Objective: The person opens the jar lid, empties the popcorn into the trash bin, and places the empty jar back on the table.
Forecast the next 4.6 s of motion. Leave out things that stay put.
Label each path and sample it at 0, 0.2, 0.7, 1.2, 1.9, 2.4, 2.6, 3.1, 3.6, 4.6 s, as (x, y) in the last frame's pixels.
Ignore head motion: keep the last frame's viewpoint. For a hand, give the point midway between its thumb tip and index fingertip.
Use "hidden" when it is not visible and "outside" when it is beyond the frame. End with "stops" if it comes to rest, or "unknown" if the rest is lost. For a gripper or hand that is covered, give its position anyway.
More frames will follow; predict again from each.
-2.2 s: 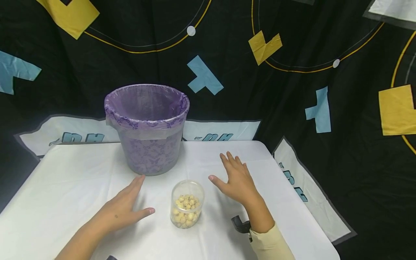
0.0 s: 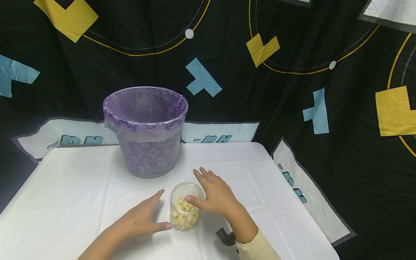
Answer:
clear plastic jar: (185, 209) (185, 209) (185, 209) (185, 210) (184, 210) (183, 211) (180, 210) (174, 207) (170, 209) (166, 215)
clear plastic jar lid: (187, 197) (187, 197) (187, 197) (185, 197) (186, 197) (185, 198) (185, 197) (185, 196) (184, 200) (178, 213)
yellow popcorn: (185, 213) (185, 213) (185, 213) (184, 213) (183, 214) (183, 214) (180, 212) (172, 209) (169, 210) (166, 217)
right hand: (187, 183) (185, 184) (182, 187) (178, 191) (176, 195) (175, 196) (175, 194) (175, 192) (174, 196) (169, 212)

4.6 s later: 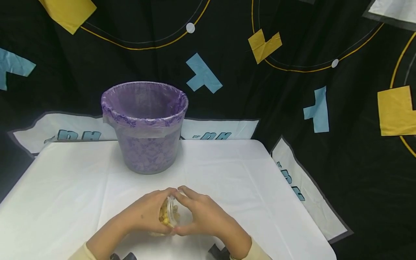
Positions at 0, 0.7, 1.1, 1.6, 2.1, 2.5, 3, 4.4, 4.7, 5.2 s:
clear plastic jar: (165, 212) (168, 202) (167, 204) (166, 204) (168, 204) (167, 206) (166, 209) (171, 201) stops
clear plastic jar lid: (177, 211) (183, 198) (181, 200) (181, 203) (183, 200) (182, 206) (181, 208) hidden (220, 185) (229, 187)
yellow popcorn: (165, 214) (166, 205) (166, 206) (166, 206) (168, 205) (167, 208) (166, 211) (165, 205) stops
left hand: (173, 210) (171, 199) (171, 202) (171, 201) (173, 202) (172, 204) (171, 207) (168, 200) stops
right hand: (168, 210) (174, 191) (171, 192) (174, 200) (172, 193) (173, 204) (175, 209) (202, 178) (209, 176) (215, 178)

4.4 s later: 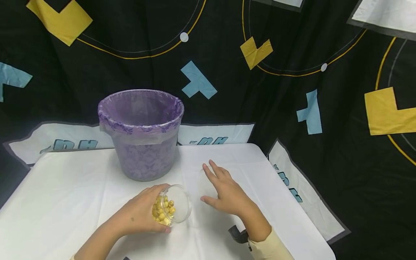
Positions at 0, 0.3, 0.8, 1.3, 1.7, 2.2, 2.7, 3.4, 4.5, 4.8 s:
clear plastic jar lid: hidden (217, 189) (226, 191) (226, 191) (226, 193) stops
left hand: (166, 205) (166, 204) (166, 204) (166, 204) (166, 204) (164, 204) (163, 205) (159, 205) stops
right hand: (199, 182) (206, 180) (213, 182) (215, 185) (215, 188) (214, 191) (213, 188) (214, 182) (212, 164) (205, 145)

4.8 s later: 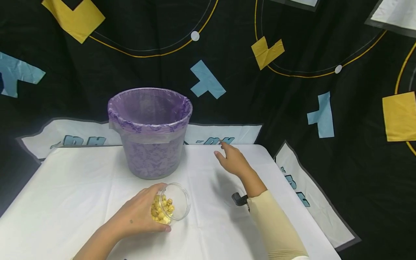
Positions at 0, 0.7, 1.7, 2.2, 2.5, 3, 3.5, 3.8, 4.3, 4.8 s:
clear plastic jar: (168, 204) (164, 202) (148, 196) (115, 186) (101, 172) (79, 127) (96, 101) (101, 96) (125, 89) (127, 84)
yellow popcorn: (162, 209) (159, 207) (143, 202) (109, 192) (96, 178) (75, 134) (88, 108) (109, 109) (138, 112) (158, 159)
left hand: (164, 204) (160, 202) (144, 195) (111, 184) (97, 169) (76, 123) (95, 105) (107, 102) (123, 103) (125, 101)
right hand: (212, 146) (185, 115) (181, 113) stops

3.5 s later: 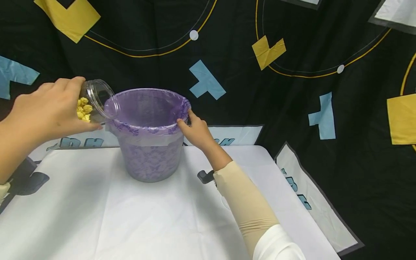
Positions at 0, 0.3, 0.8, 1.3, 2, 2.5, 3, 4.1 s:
clear plastic jar: (91, 103) (96, 97) (121, 90) (123, 85) (61, 96) (70, 130) (107, 169) (171, 216)
yellow popcorn: (83, 110) (105, 111) (135, 114) (156, 161) stops
left hand: (90, 107) (102, 104) (119, 105) (121, 103) (58, 100) (61, 133) (100, 167) (164, 210)
right hand: (180, 114) (180, 114) (180, 114) (181, 114) (180, 113) (180, 113) (192, 117) (197, 126)

